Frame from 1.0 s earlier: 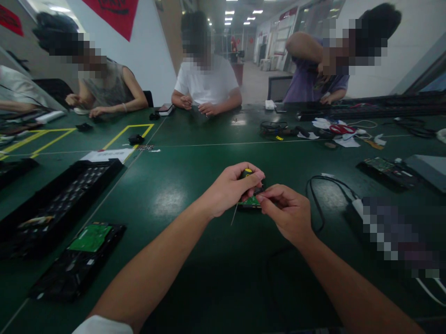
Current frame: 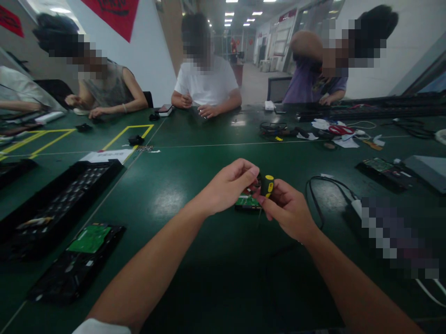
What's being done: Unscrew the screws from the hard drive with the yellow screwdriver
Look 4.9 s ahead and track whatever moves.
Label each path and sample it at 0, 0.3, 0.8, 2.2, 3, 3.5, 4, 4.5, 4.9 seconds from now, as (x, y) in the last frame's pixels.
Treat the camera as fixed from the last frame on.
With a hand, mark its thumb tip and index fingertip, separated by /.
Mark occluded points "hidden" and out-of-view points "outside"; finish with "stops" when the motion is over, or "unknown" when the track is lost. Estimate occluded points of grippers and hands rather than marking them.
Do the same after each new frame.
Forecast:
yellow and black screwdriver: (266, 189) (273, 190) (269, 194) (300, 176) (303, 175) (306, 175) (297, 171) (293, 170) (288, 171)
left hand: (265, 173)/(263, 177) (266, 196)/(261, 202) (260, 204)/(261, 209) (241, 195)/(241, 170) (255, 230)/(263, 186) (266, 219)/(266, 188) (266, 219)/(262, 197) (257, 215)/(258, 200) (253, 210)/(255, 196)
right hand: (257, 198)/(259, 191) (256, 201)/(260, 193) (256, 210)/(255, 196) (279, 177)/(288, 179) (284, 172)/(289, 174) (288, 169)/(289, 171) (286, 173)/(302, 155) (285, 175)/(299, 155) (280, 179)/(293, 158)

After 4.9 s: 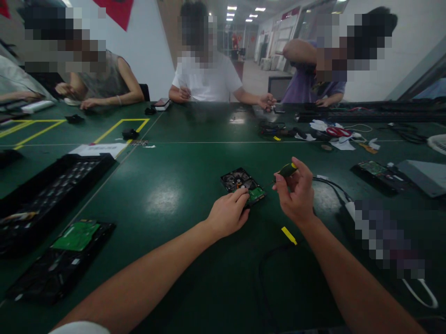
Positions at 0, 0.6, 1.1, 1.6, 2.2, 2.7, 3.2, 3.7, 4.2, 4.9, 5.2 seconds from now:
yellow and black screwdriver: (285, 172) (283, 171) (277, 166) (279, 168) (278, 169) (281, 169) (276, 171) (278, 171) (277, 171) (279, 168) (280, 168)
right hand: (277, 179)/(290, 159) (275, 178)/(288, 158) (273, 175)/(282, 154) (274, 175)/(284, 156) (272, 176)/(284, 157) (272, 177)/(287, 157) (270, 179)/(281, 162) (270, 178)/(281, 162) (271, 178)/(283, 162) (270, 177)/(288, 155) (270, 178)/(289, 155)

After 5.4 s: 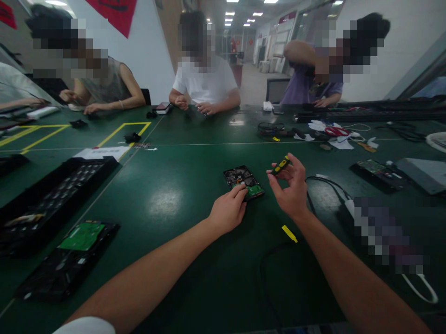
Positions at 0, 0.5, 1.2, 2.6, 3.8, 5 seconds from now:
yellow and black screwdriver: (279, 167) (280, 168) (279, 167) (279, 166) (278, 168) (265, 163)
right hand: (269, 176)/(289, 154) (275, 174)/(287, 156) (274, 174)/(286, 154) (272, 176)/(286, 155) (271, 177)/(285, 157) (270, 151)/(263, 153)

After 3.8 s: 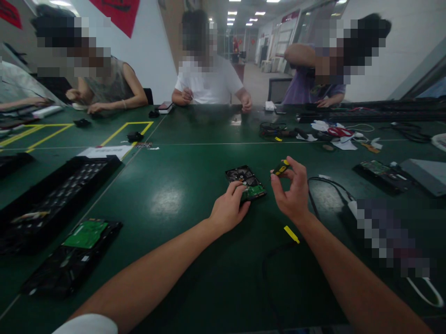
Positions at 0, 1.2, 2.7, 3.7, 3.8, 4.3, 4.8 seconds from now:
yellow and black screwdriver: (280, 168) (268, 163) (270, 163) stops
right hand: (273, 177)/(288, 157) (272, 151)/(265, 153) (269, 158)/(266, 158) (268, 167)/(265, 163) (267, 165)/(266, 162) (266, 165)/(267, 162) (270, 165)/(265, 162)

